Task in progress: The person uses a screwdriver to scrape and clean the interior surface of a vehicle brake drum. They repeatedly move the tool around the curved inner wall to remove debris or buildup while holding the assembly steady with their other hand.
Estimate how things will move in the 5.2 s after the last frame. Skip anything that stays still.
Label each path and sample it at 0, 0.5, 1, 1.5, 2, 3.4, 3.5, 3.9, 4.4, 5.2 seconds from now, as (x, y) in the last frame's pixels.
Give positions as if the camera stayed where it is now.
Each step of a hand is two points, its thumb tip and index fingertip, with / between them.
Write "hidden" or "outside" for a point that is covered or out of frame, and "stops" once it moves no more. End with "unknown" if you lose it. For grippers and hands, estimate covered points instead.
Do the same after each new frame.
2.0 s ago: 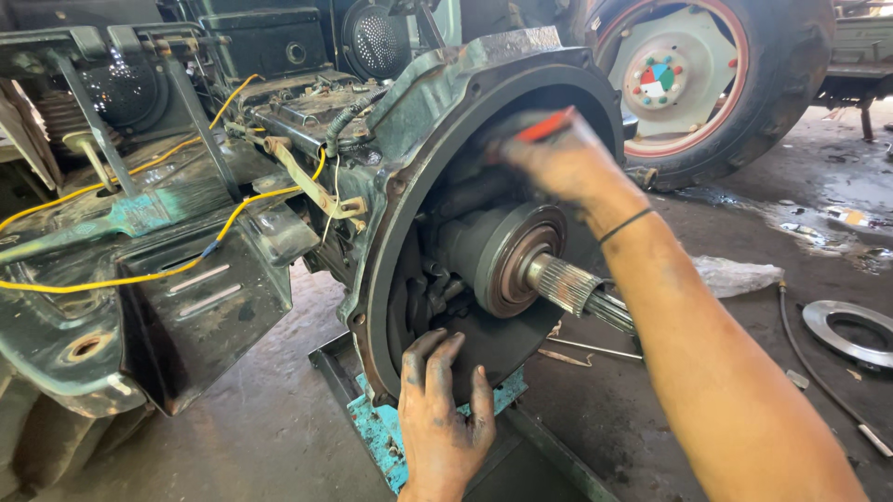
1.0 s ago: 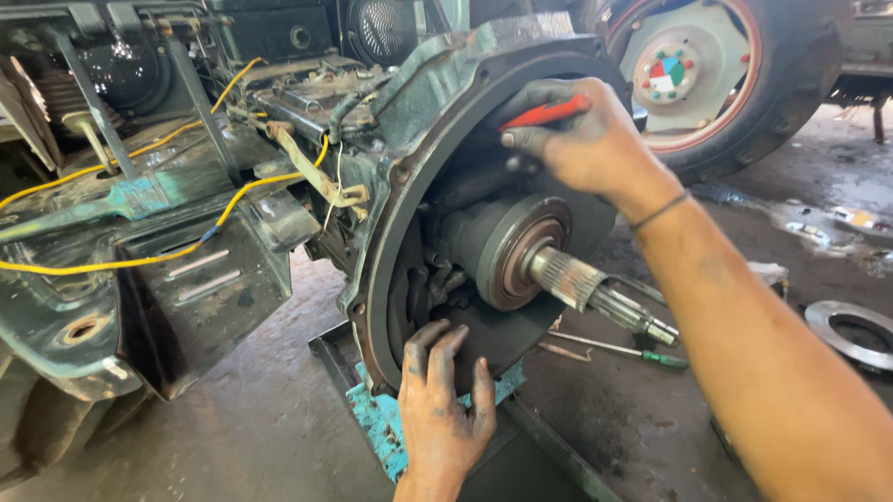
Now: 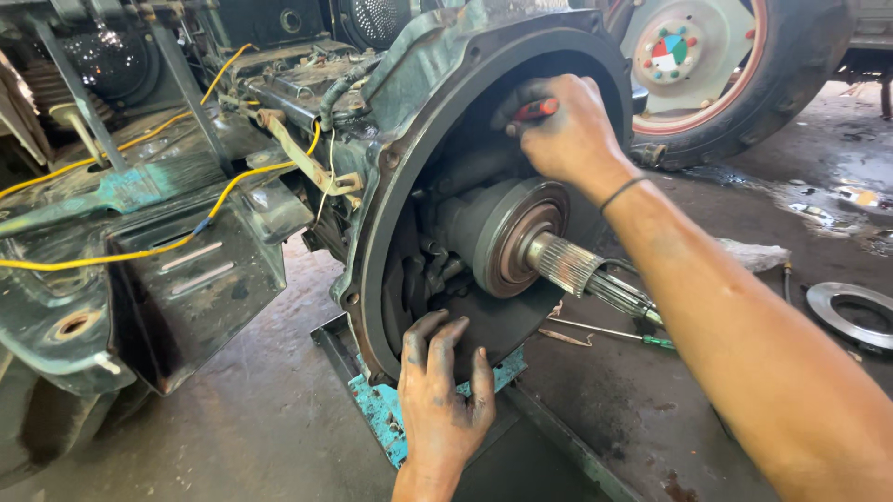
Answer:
red-handled brush: (527, 112) (528, 111) (530, 121) (541, 141) (577, 141) (684, 178) (687, 178) (684, 175) (624, 156) (628, 112)
left hand: (477, 352)/(459, 320) (477, 356)/(459, 324) (481, 347)/(464, 315) (489, 321)/(488, 285) (495, 210)/(485, 182) (482, 218)/(451, 199) (483, 214)/(451, 197) (484, 218)/(455, 201) (488, 225)/(458, 203) (484, 224)/(463, 202)
right hand: (519, 134)/(501, 123) (505, 133)/(501, 118) (521, 138)/(508, 119) (536, 153)/(525, 135) (566, 155)/(556, 136) (668, 177)/(667, 163) (663, 186)/(661, 170) (649, 180)/(642, 165) (605, 165)/(603, 153) (589, 115)/(610, 109)

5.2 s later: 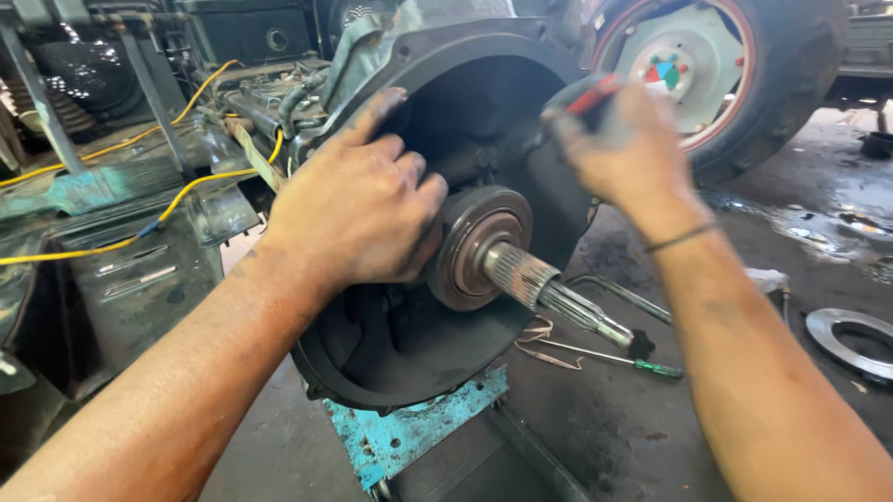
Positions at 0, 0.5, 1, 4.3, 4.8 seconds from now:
red-handled brush: (579, 106) (572, 114) (601, 203) (462, 327) (458, 347)
right hand: (540, 109)/(562, 103) (551, 133)/(564, 134) (585, 206)/(580, 198) (463, 343)/(459, 335) (464, 382)/(447, 372)

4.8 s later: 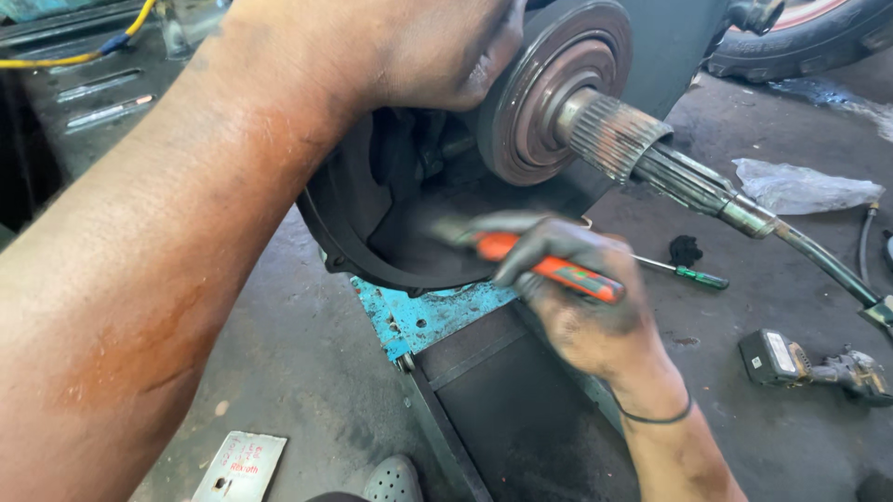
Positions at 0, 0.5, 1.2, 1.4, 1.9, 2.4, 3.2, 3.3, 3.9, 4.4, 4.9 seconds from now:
red-handled brush: (513, 251) (527, 236) (520, 216) (540, 244) (546, 241) (521, 253) (492, 243) (507, 262) (518, 211) (533, 215) (562, 180)
right hand: (518, 293)/(498, 280) (504, 260)/(503, 256) (509, 246)/(524, 242) (505, 252)/(517, 250) (510, 249)/(517, 249) (505, 266)/(503, 261) (481, 256)/(484, 245) (486, 254)/(488, 241) (501, 237)/(502, 223) (524, 229)/(520, 217) (544, 195)/(548, 182)

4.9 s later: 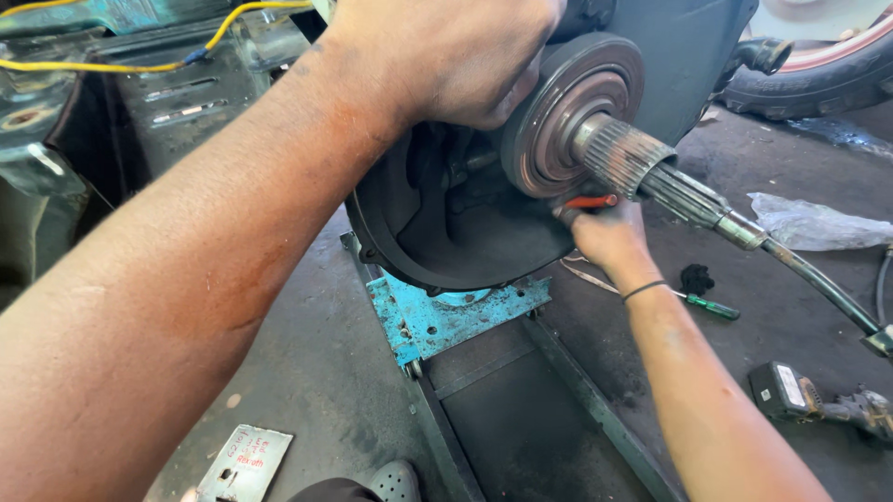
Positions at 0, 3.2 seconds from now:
red-handled brush: (576, 202) (599, 239)
right hand: (558, 215)/(563, 203) (601, 272)/(595, 258)

